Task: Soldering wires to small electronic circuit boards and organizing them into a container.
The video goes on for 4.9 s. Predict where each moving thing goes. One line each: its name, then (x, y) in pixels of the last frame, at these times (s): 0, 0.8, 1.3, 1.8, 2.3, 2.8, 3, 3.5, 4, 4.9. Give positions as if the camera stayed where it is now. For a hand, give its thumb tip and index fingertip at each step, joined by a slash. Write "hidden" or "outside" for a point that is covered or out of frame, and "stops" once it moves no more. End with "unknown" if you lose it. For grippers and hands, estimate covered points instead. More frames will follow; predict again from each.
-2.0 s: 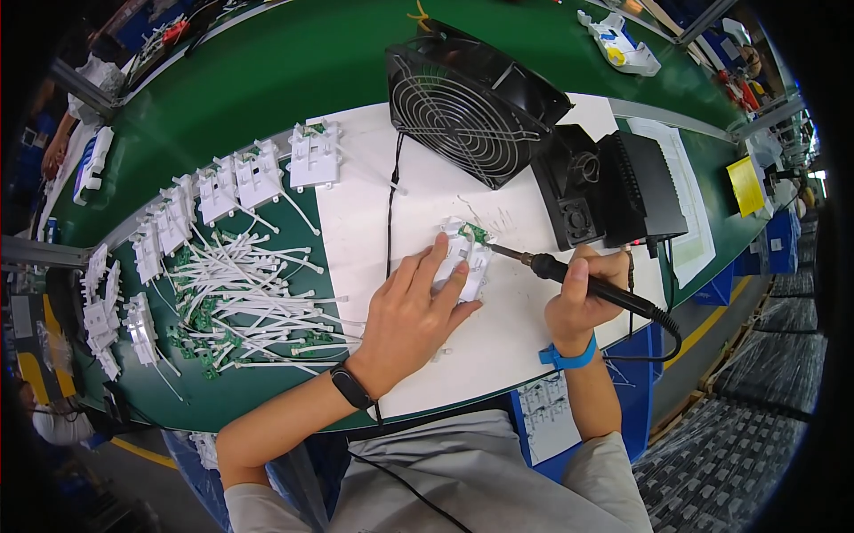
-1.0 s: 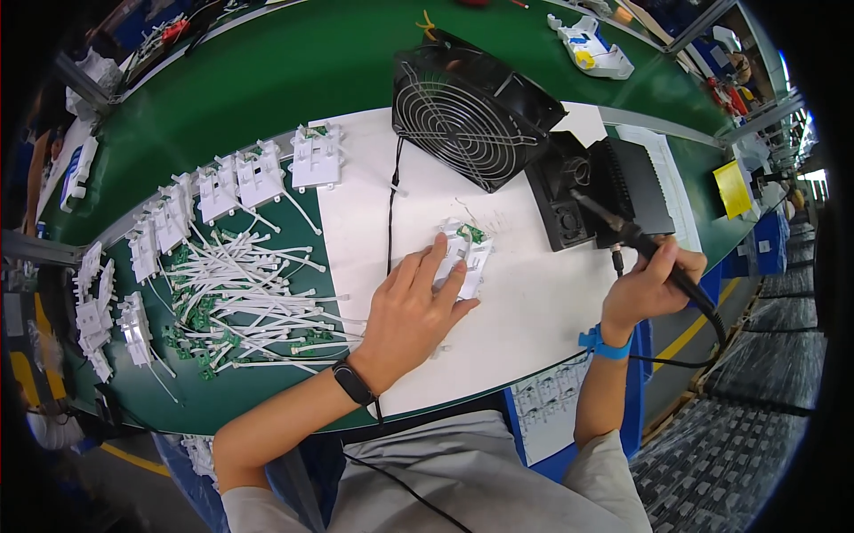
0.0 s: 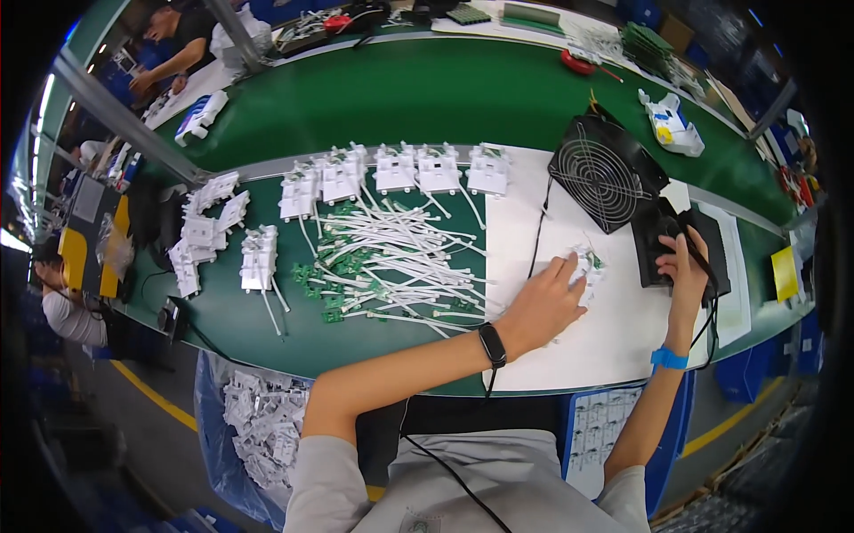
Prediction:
white plastic housing with circuit board: (582, 276) (437, 171) (444, 181) stops
white plastic housing: (185, 273) (185, 273) (185, 273) (187, 256) (187, 262) (203, 273) (267, 260) (370, 266) (400, 281) (570, 265)
small green circuit board with white wire: hidden hidden hidden hidden (369, 299) (346, 299) (368, 282) (417, 276) (439, 292) (583, 261)
left hand: (582, 308)/(582, 278) (452, 193)/(425, 170) (253, 240)/(220, 234) (206, 264)/(172, 260) (205, 273)/(166, 267) (228, 288)/(175, 260) (284, 285)/(237, 242) (370, 297)/(356, 241) (431, 284)/(417, 226) (575, 260)/(578, 227)
right hand: (683, 236)/(686, 227) (646, 271)/(660, 245) (626, 277)/(617, 271) (493, 345)/(487, 336) (352, 326)/(344, 307) (349, 299)/(352, 295) (371, 272)/(372, 268) (412, 254)/(410, 252) (443, 264)/(431, 254) (665, 278)/(669, 270)

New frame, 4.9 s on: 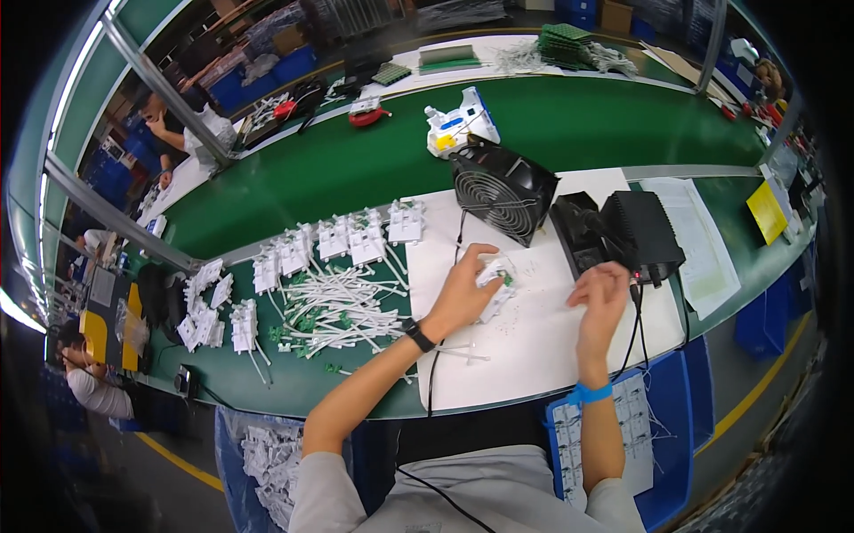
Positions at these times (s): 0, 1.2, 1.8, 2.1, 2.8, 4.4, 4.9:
black soldering iron: (598, 228) (584, 295) (580, 297) stops
left hand: (496, 280)/(492, 249) (487, 315)/(500, 288) (486, 316)/(502, 297) (488, 316)/(503, 297) unknown
right hand: (591, 269)/(596, 261) (574, 289)/(582, 286) (569, 293)/(577, 288) stops

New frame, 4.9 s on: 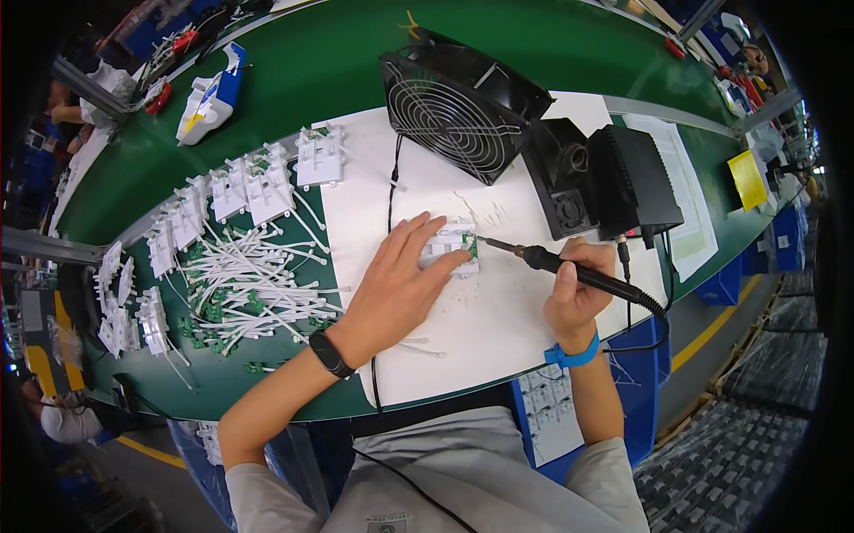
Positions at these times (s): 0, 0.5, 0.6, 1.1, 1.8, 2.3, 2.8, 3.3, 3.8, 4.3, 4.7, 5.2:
black soldering iron: (560, 265) (573, 268) (572, 269) (570, 272) (568, 272) (575, 264) (561, 282) (548, 287) (544, 285) (577, 294) (572, 292) (569, 291)
white plastic housing: (451, 248) (448, 249) (447, 249) (448, 248) (448, 249) (455, 259) (474, 265) stops
small green circuit board with white wire: (470, 245) (466, 248) (464, 249) (464, 247) (464, 248) (475, 247) (492, 242) stops
left hand: (440, 279)/(462, 254) (431, 277)/(449, 246) (434, 277)/(448, 244) (431, 276)/(445, 242) (433, 276)/(445, 244) (451, 293)/(459, 255) (470, 309)/(466, 270) stops
right hand: (555, 260)/(568, 253) (570, 267)/(569, 257) (565, 266)/(567, 258) (551, 271)/(559, 260) (552, 270)/(561, 260) (566, 265)/(575, 256) (563, 281)/(572, 272) (544, 287)/(559, 277) (543, 291)/(558, 279) (584, 293)/(589, 286) (575, 291)/(582, 284) (566, 287)/(580, 280)

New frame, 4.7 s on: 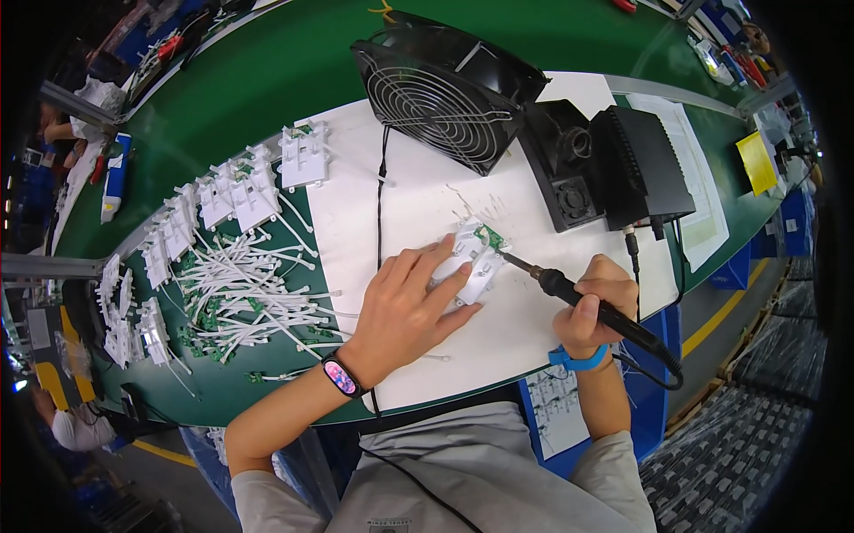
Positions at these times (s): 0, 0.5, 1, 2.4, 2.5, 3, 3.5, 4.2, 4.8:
black soldering iron: (574, 296) (570, 294) (569, 296) (593, 154) stops
white plastic housing with circuit board: (255, 197) (255, 197) (255, 197) (255, 197) (255, 197) (255, 197) (255, 197) (255, 197) (283, 201)
white plastic housing: (471, 260) (470, 260) hidden (478, 250) (478, 253) (209, 216) (221, 193) (229, 171) (227, 173)
right hand: (578, 292)/(587, 283) (568, 287)/(584, 278) (574, 294)/(584, 288) (586, 167)/(605, 143) (582, 193)/(601, 167) (519, 253)/(516, 220) (342, 318)/(323, 296) (309, 207)/(325, 194) (363, 169)/(358, 155)

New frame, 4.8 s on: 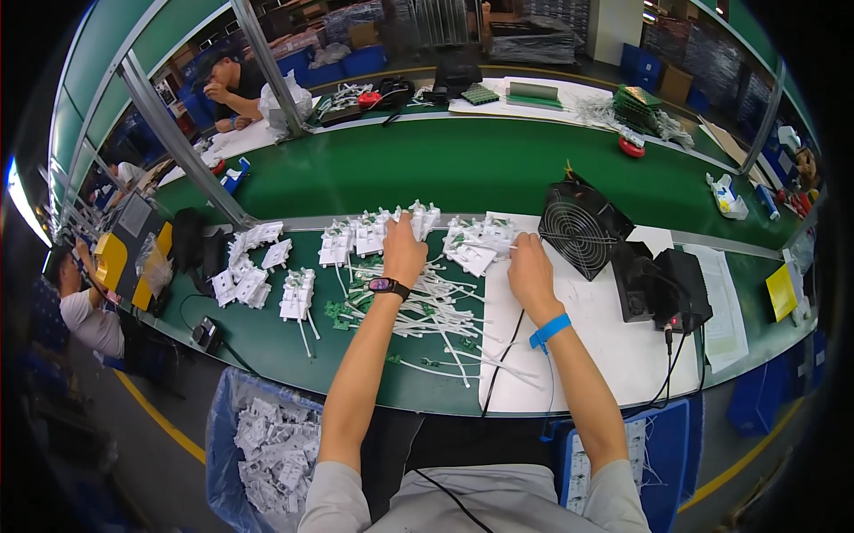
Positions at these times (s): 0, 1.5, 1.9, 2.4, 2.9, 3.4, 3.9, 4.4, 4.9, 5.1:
white plastic housing with circuit board: (470, 253) (473, 255) (474, 256) (472, 256) (472, 256) (475, 260) (484, 273) hidden hidden hidden
white plastic housing: (420, 220) (413, 220) (414, 220) (406, 221) (395, 223) (395, 223) (399, 220) hidden hidden hidden
bunch of white wired housings: (480, 243) (481, 245) (481, 246) (479, 247) (479, 247) (481, 249) (483, 262) (501, 237) (591, 272) (682, 404)
bunch of white wired housings: (382, 231) (383, 225) (385, 226) (381, 226) (387, 228) (387, 229) (390, 231) (380, 208) (402, 205) (450, 256)
left hand: (417, 242)/(408, 215) (389, 243)/(370, 243) (390, 244)/(362, 243) (382, 245)/(359, 242) (371, 233)/(361, 236) (370, 230)/(370, 240) (372, 220)/(367, 232) (359, 189)/(362, 202) (348, 168)/(373, 170) (386, 198)/(409, 212)
right hand: (518, 257)/(518, 247) (511, 260)/(512, 254) (509, 259)/(512, 255) (509, 262)/(510, 255) (509, 263)/(510, 256) (511, 257)/(513, 250) (512, 247)/(514, 260) (520, 199)/(525, 221) (667, 249)/(651, 278) (749, 403)/(719, 423)

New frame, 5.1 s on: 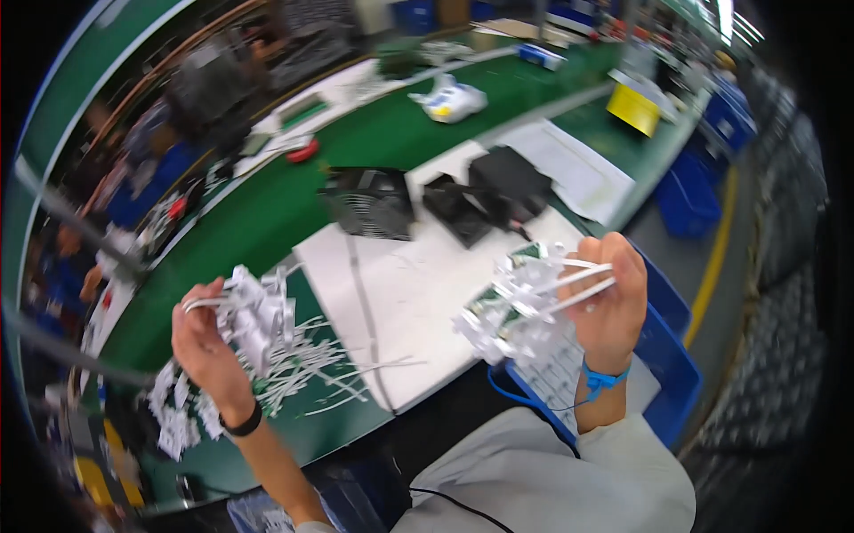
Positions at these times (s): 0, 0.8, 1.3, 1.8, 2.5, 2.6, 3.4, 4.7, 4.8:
bunch of white wired housings: (518, 309) (628, 408) (624, 405) (620, 404) (612, 419) (612, 419) (627, 404) stops
bunch of white wired housings: (256, 317) (463, 373) (444, 375) (443, 371) (453, 370) (452, 371) (447, 373) stops
left hand: (176, 313)/(200, 310) (431, 307)/(425, 336) (404, 314)/(402, 341) (398, 308)/(396, 335) (407, 316)/(402, 347) (406, 316)/(401, 347) (395, 321)/(393, 350) (394, 323)/(391, 355) (394, 326)/(392, 358)
right hand: (621, 245)/(603, 287) (649, 396)/(644, 406) (614, 412)/(644, 400) (608, 418)/(630, 405) (601, 439)/(618, 421) (601, 439)/(617, 423) (635, 402)/(624, 416) (598, 424)/(607, 421) (602, 415)/(614, 418)

